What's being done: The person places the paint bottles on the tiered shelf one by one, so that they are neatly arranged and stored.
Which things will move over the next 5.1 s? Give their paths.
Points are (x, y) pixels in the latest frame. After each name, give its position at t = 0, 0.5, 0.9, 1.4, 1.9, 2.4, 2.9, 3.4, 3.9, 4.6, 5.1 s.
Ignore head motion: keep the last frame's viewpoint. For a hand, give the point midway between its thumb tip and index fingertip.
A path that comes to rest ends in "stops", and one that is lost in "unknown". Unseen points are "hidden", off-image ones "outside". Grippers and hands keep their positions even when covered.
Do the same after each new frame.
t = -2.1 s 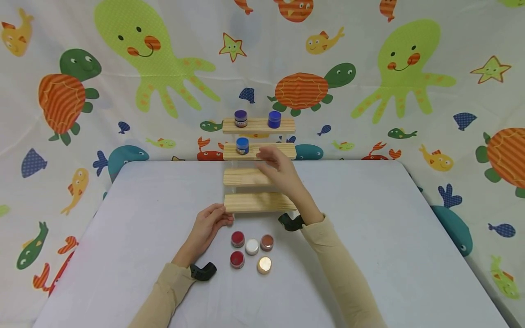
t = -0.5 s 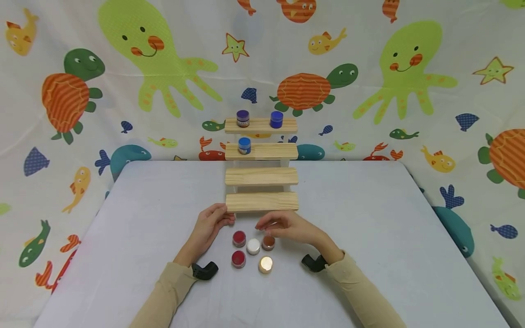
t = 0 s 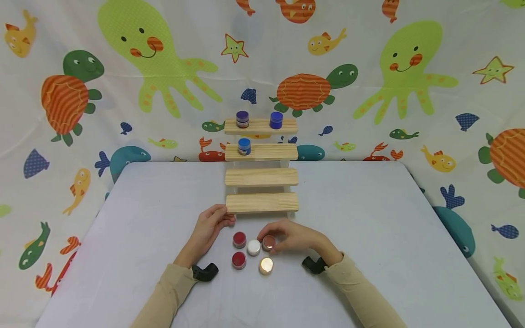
brown paint bottle: (268, 243) (268, 244) (268, 243) (269, 239) (270, 235) (268, 224) (272, 209) (276, 196) (278, 179) (278, 156) (279, 148)
right hand: (259, 248) (260, 249) (259, 248) (260, 244) (261, 239) (259, 226) (264, 210) (268, 196) (270, 178) (270, 154) (271, 145)

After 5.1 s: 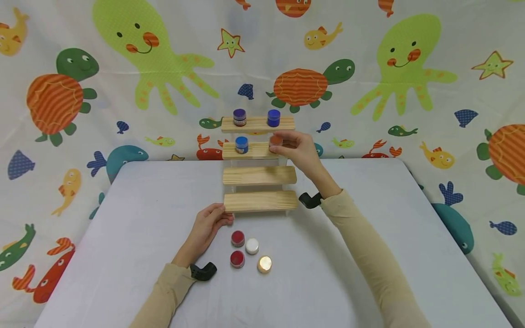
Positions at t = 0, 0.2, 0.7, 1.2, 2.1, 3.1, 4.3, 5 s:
right hand: (268, 140) (271, 139) (271, 138) (268, 138) (266, 139) (273, 139) (248, 202) (251, 241)

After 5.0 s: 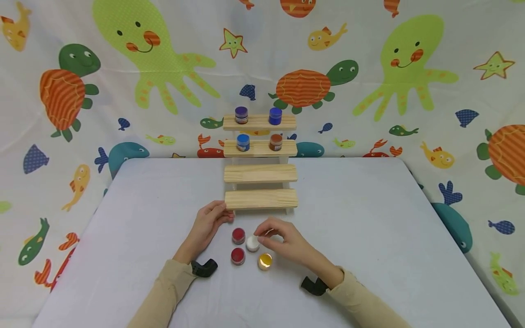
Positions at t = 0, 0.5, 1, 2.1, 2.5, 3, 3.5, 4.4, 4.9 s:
yellow paint bottle: (265, 261) (265, 261) (264, 262) (264, 261) (265, 262) (266, 259) (267, 252) (261, 218) (255, 199)
right hand: (253, 239) (256, 248) (257, 263) (258, 265) (258, 265) (259, 261) (258, 253) (252, 218) (248, 197)

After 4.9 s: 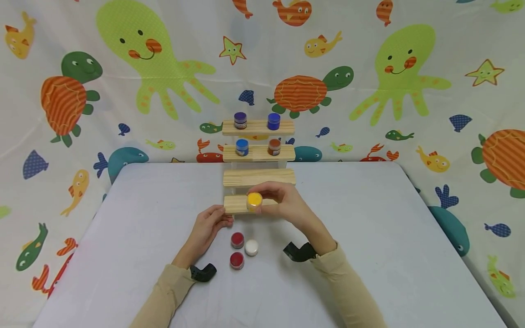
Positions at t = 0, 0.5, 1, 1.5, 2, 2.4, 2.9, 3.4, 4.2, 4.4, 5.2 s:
yellow paint bottle: (254, 202) (251, 187) (246, 173) (244, 169) (242, 172) stops
right hand: (247, 200) (244, 184) (240, 170) (238, 165) (236, 168) (234, 170) (235, 171) (236, 171) (240, 170) (243, 170) (245, 195)

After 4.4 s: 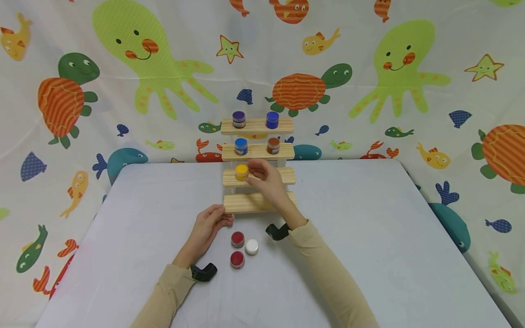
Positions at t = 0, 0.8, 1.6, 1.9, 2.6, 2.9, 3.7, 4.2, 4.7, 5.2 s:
white paint bottle: (252, 247) (252, 247) (252, 247) (252, 247) (252, 247) (251, 246) (251, 247) (253, 246) (255, 241) (258, 230)
right hand: (242, 169) (244, 194) (244, 228) (243, 232) (244, 238) (245, 246) (244, 248) (247, 248) (249, 243) (250, 230)

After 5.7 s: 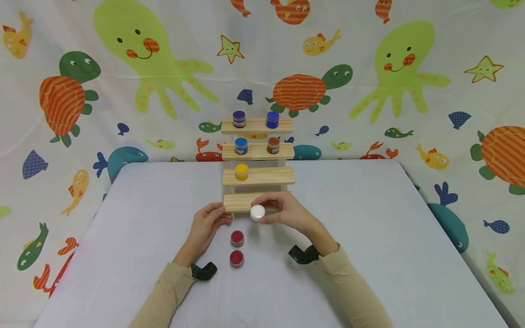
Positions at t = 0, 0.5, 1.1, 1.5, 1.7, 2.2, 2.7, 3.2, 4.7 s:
white paint bottle: (258, 214) (257, 199) (269, 183) (273, 177) (275, 172) (276, 170) (275, 171) stops
right hand: (250, 213) (250, 197) (263, 181) (268, 174) (270, 170) (271, 168) (270, 169) (268, 168) (267, 172)

